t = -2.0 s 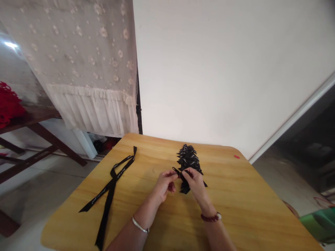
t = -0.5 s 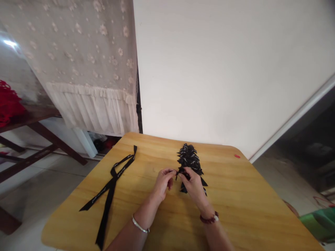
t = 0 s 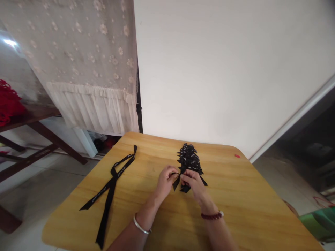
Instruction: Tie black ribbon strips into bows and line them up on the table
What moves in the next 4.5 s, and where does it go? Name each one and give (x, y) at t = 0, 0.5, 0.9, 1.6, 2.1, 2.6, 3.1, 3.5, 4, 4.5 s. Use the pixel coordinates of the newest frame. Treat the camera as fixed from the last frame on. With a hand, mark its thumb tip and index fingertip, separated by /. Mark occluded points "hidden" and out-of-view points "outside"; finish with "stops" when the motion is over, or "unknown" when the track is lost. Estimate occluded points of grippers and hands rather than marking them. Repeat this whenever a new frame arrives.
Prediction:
left hand: (179, 174)/(179, 176) (171, 165)/(171, 165) (180, 174)/(179, 173) (176, 171)/(174, 171) (179, 174)/(178, 174) (177, 171)/(179, 174) (179, 173)/(178, 174) (181, 174)/(178, 172) (181, 175)/(178, 174) (182, 176)/(177, 170)
right hand: (181, 175)/(184, 181) (182, 171)/(185, 176) (180, 171)/(182, 176) (180, 174)/(181, 178) (183, 170)/(185, 177) (183, 171)/(185, 177) (182, 171)/(184, 177) (188, 166)/(184, 175) (182, 170)/(184, 177) (180, 172)/(180, 174)

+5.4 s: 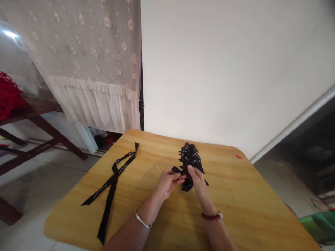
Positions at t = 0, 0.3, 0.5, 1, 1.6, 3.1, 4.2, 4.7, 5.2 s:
black ribbon bow: (181, 173) (181, 174) (182, 174) (189, 172) (182, 172) (182, 170) (185, 169) (180, 170) (180, 170)
left hand: (183, 174)/(182, 171) (180, 170)/(180, 171) (177, 167)/(179, 171) (176, 167)/(174, 165) (182, 174)/(179, 174) (182, 173)/(180, 170) (177, 168)/(176, 165) (182, 172)/(180, 173) (182, 172)/(179, 174)
right hand: (188, 167)/(187, 174) (185, 169)/(189, 177) (186, 169)/(190, 177) (190, 167)/(192, 175) (185, 169)/(188, 177) (185, 169)/(183, 170) (186, 168)/(186, 173) (182, 170)/(183, 175) (182, 169)/(185, 176)

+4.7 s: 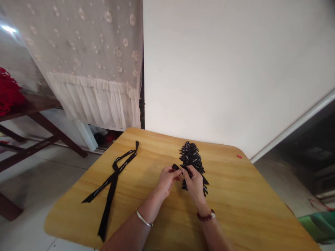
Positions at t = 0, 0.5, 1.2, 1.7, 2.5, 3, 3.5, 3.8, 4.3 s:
black ribbon bow: (181, 169) (181, 169) (176, 167) (180, 171) (182, 172) (181, 172) (183, 176) (182, 173) (182, 172)
left hand: (182, 171)/(181, 172) (183, 171)/(180, 172) (177, 167)/(174, 169) (182, 172)/(180, 172) (184, 172)/(184, 173) (184, 174)/(183, 175) (189, 182)/(188, 183) (185, 174)/(183, 175) (183, 173)/(182, 174)
right hand: (183, 169)/(183, 173) (183, 168)/(186, 175) (181, 171)/(183, 177) (185, 167)/(186, 175) (186, 167)/(187, 175) (184, 168)/(187, 176) (181, 172)/(182, 176) (190, 165)/(184, 171) (185, 168)/(188, 176)

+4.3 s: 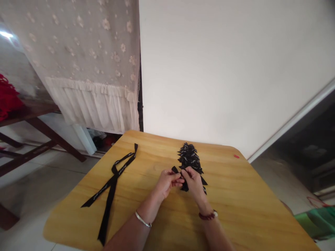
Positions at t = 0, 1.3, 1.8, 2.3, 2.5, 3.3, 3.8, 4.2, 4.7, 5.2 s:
black ribbon bow: (180, 173) (187, 152) (188, 183) (166, 219) (181, 213) (188, 211) (190, 210) (195, 212) (186, 208) (185, 209)
left hand: (182, 174)/(181, 174) (185, 154)/(186, 154) (191, 183)/(187, 182) (172, 223)/(166, 217) (185, 216)/(179, 213) (190, 211)/(188, 209) (191, 212)/(188, 209) (183, 216)/(180, 219) (187, 209)/(183, 206) (186, 208)/(185, 211)

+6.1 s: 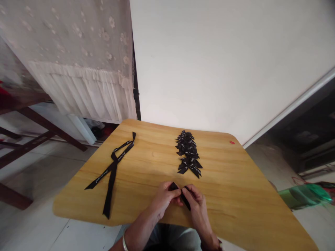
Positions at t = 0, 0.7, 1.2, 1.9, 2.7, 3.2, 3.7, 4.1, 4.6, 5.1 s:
left hand: (184, 190)/(181, 192) (181, 191)/(178, 187) (181, 185)/(179, 187) (180, 187)/(179, 184) (181, 189)/(180, 189) (182, 189)/(181, 191) (182, 190)/(181, 192) (182, 190)/(180, 193) stops
right hand: (184, 189)/(184, 197) (181, 189)/(182, 195) (182, 191)/(183, 196) (185, 188)/(184, 190) (184, 186)/(183, 189) (184, 187)/(183, 191) (183, 188)/(183, 194) (183, 189)/(185, 197) (181, 190)/(182, 193) (180, 190)/(179, 196)

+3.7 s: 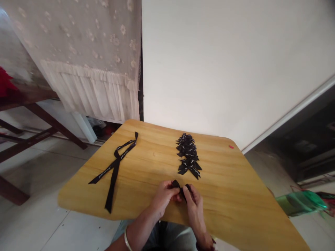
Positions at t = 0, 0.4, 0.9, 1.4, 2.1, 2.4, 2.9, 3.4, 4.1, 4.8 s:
left hand: (182, 189)/(181, 191) (182, 189)/(180, 192) (183, 190)/(179, 190) (181, 189)/(178, 191) (180, 190)/(177, 188) (179, 190)/(178, 190) (178, 186)/(175, 187) (176, 186)/(174, 183) (180, 192)/(178, 188) (178, 193)/(178, 190)
right hand: (183, 187)/(183, 193) (183, 188)/(185, 196) (181, 190)/(181, 193) (180, 189)/(179, 194) (179, 189)/(178, 191) (179, 189)/(179, 192) (183, 187)/(178, 196) (177, 193)/(176, 194) (184, 188)/(181, 191) (181, 188)/(180, 195)

